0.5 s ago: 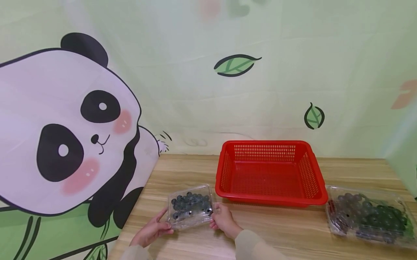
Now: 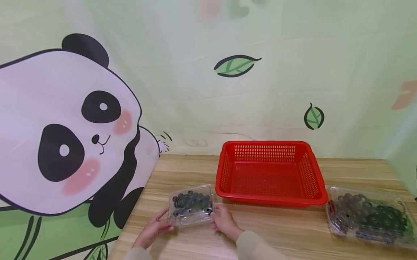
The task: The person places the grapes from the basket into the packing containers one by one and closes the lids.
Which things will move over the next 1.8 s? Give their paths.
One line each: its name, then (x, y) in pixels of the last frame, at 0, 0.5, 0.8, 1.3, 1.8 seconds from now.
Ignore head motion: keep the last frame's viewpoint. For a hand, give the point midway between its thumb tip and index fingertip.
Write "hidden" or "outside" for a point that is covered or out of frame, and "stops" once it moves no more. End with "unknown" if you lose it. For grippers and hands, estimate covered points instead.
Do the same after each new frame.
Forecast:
small clear plastic container of dark grapes: (192, 205) (193, 203) (193, 203) (194, 199) (195, 193)
left hand: (170, 208) (169, 202) (179, 204) (183, 200) (185, 194)
right hand: (209, 203) (207, 203) (203, 209) (203, 209) (204, 205)

